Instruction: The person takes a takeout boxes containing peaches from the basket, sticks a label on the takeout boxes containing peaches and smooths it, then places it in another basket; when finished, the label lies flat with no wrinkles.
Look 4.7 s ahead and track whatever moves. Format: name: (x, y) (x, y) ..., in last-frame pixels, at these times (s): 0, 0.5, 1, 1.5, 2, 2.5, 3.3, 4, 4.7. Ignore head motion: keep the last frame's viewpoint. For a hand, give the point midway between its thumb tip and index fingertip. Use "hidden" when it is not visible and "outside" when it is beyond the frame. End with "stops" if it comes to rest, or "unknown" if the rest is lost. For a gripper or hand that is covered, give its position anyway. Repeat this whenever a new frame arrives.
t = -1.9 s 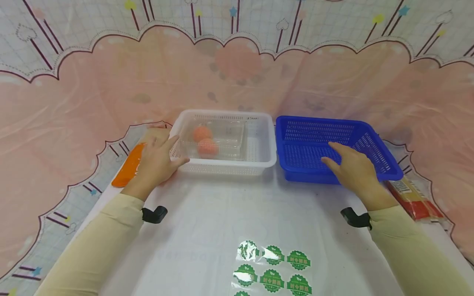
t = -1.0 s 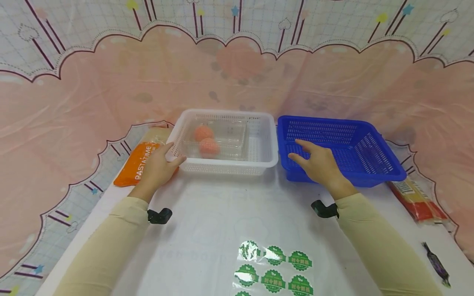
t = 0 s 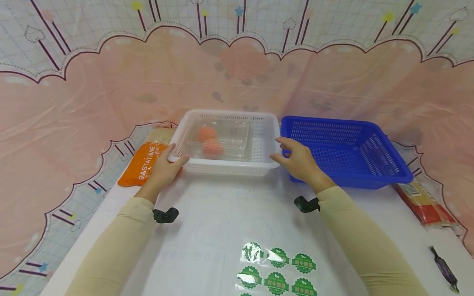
clear plastic takeout box with two peaches: (221, 140) (221, 140) (221, 140) (221, 140) (221, 140) (221, 140) (223, 140) (228, 138) (231, 136)
right hand: (268, 147) (256, 141) (249, 139) (242, 136) (238, 137) (235, 139) (237, 137) (240, 133) (243, 130)

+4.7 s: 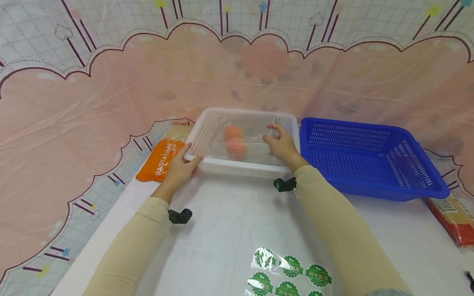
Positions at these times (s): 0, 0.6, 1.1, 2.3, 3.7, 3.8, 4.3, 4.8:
clear plastic takeout box with two peaches: (248, 136) (251, 133) (251, 128) (262, 132) (281, 159) (283, 161) (289, 172) (294, 183)
left hand: (192, 148) (191, 148) (192, 148) (198, 131) (233, 148) (235, 150) (241, 161) (244, 173)
right hand: (260, 130) (265, 128) (271, 123) (293, 129) (316, 156) (319, 159) (327, 173) (333, 188)

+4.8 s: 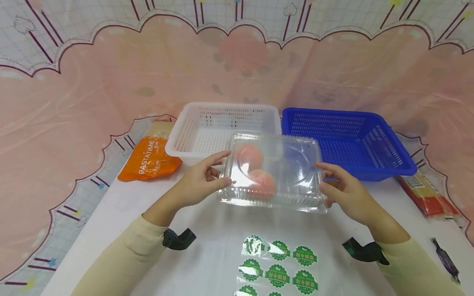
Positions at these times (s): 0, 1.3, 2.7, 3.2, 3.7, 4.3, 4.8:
clear plastic takeout box with two peaches: (274, 173) (279, 198) (278, 198) (277, 195) stops
left hand: (227, 166) (235, 191) (238, 191) (238, 188) stops
right hand: (312, 175) (315, 201) (311, 199) (311, 196) (311, 194) (311, 191) (315, 193)

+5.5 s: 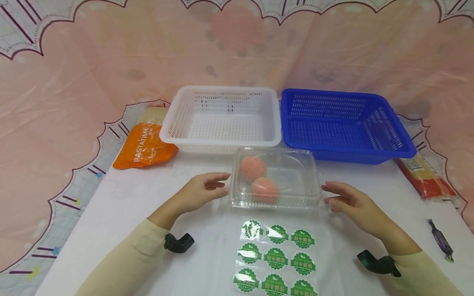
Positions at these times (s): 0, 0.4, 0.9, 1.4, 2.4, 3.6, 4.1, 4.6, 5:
green round label sticker: (253, 230) (253, 230) (253, 230) (253, 230) (253, 230) (246, 230) (246, 229) (244, 231) (241, 230)
left hand: (224, 184) (222, 198) (223, 209) (228, 219) (232, 225) (230, 226) (230, 226) (227, 226) (230, 228)
right hand: (321, 192) (323, 202) (324, 211) (321, 220) (312, 231) (301, 228) (297, 229) stops

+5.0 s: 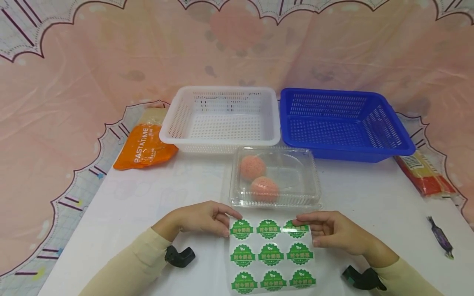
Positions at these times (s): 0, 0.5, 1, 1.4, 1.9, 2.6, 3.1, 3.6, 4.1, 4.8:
sheet of green round labels: (270, 255) (270, 251) (269, 233) (269, 223) (269, 218) (275, 217) stops
green round label sticker: (241, 229) (239, 226) (239, 215) (241, 205) (241, 203) (247, 204) (251, 203) stops
left hand: (230, 227) (227, 224) (231, 212) (234, 201) (233, 200) (238, 201) (243, 201) (244, 201) (245, 200) (245, 204)
right hand: (298, 229) (298, 228) (299, 218) (299, 212) (309, 204) (296, 196) (268, 199) (257, 202) stops

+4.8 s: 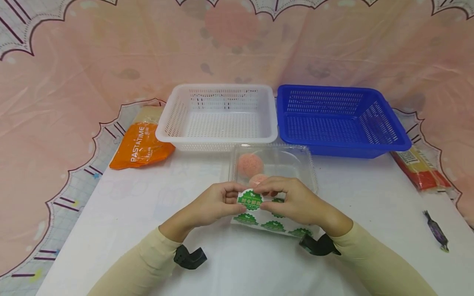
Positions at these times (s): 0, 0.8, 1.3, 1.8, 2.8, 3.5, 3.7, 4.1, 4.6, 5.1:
sheet of green round labels: (273, 215) (273, 216) (273, 218) (272, 222) (263, 221) (249, 217) (244, 215) (236, 212) (223, 205) (206, 198)
green round label sticker: (250, 200) (250, 199) (250, 196) (251, 192) (269, 172) (276, 164) (276, 164) (275, 165) stops
left hand: (243, 202) (244, 207) (243, 206) (243, 208) (238, 201) (224, 195) (220, 194) (211, 190) (197, 184) (181, 179)
right hand: (253, 200) (253, 199) (253, 196) (255, 193) (272, 172) (277, 164) (278, 163) (276, 164) (274, 164) (272, 163)

